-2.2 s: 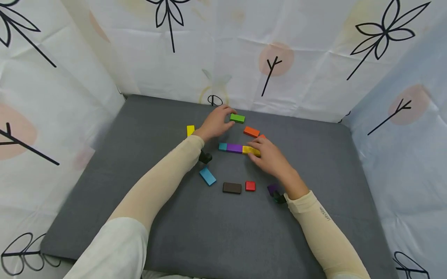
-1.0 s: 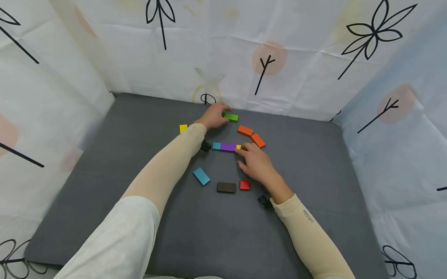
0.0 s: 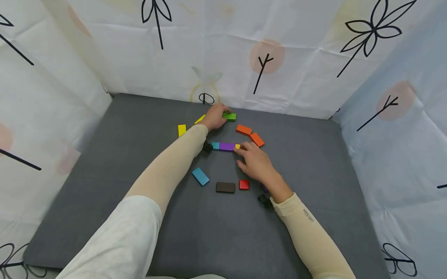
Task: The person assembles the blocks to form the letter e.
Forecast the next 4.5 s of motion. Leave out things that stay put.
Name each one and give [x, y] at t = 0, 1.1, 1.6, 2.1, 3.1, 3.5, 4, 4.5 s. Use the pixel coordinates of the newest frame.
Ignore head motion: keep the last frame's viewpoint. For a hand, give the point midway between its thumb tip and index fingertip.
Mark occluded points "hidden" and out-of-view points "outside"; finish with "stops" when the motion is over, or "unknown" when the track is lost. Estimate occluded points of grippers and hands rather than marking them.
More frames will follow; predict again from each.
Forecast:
green block: [229, 116] [230, 124] stops
left hand: [228, 116] [229, 124] [228, 126] [229, 126] [229, 127] [224, 122] [206, 112] [199, 118]

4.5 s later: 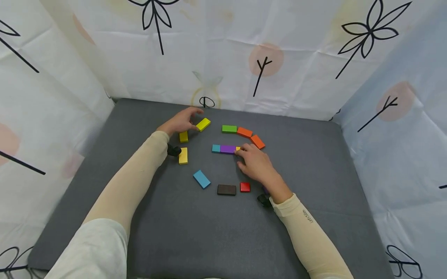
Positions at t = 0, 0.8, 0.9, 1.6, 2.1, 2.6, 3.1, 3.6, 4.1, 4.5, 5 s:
bright yellow block: [203, 124] [203, 124] [203, 124] [204, 125] [211, 126] [214, 129] stops
left hand: [199, 121] [202, 124] [202, 124] [204, 125] [211, 126] [213, 129] stops

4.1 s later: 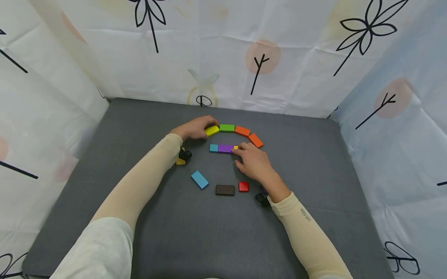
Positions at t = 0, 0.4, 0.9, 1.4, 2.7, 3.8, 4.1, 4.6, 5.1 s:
bright yellow block: [181, 139] [181, 139] [181, 139] [181, 139] [179, 134] [201, 143] [203, 143] stops
left hand: [212, 131] [211, 131] [212, 132] [206, 126] [179, 133] [201, 143] [203, 143] stops

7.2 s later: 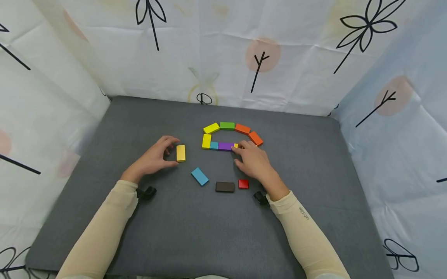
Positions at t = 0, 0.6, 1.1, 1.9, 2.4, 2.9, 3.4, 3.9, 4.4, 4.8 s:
pale yellow block: [181, 153] [181, 154] [181, 154] [188, 153] [196, 154] [203, 155] stops
left hand: [177, 153] [179, 154] [179, 154] [187, 152] [194, 154] [201, 156] [202, 155] stops

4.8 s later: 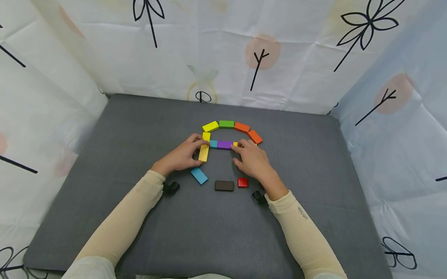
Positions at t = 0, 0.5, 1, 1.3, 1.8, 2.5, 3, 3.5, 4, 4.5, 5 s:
light blue rectangular block: [199, 176] [199, 176] [199, 176] [199, 176] [199, 176] [199, 174] [204, 169] [207, 169] stops
left hand: [205, 155] [205, 159] [206, 158] [201, 152] [196, 155] [196, 157] [197, 158] stops
right hand: [231, 153] [231, 153] [231, 152] [225, 154] [199, 173] [197, 178] [203, 172] [206, 171] stops

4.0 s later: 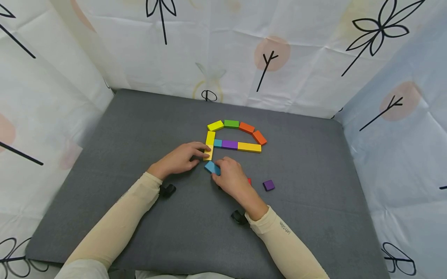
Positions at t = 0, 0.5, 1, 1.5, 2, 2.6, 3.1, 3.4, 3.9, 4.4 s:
dark brown block: [228, 185] [228, 185] [228, 185] [228, 185] [228, 185] [227, 185] [227, 185] [230, 182] [231, 178] [232, 176]
left hand: [202, 159] [203, 160] [204, 160] [207, 164] [205, 175] [206, 177] stops
right hand: [212, 171] [213, 171] [213, 171] [232, 164] [230, 184] [228, 188] [228, 188] [230, 185] [232, 181] [233, 178]

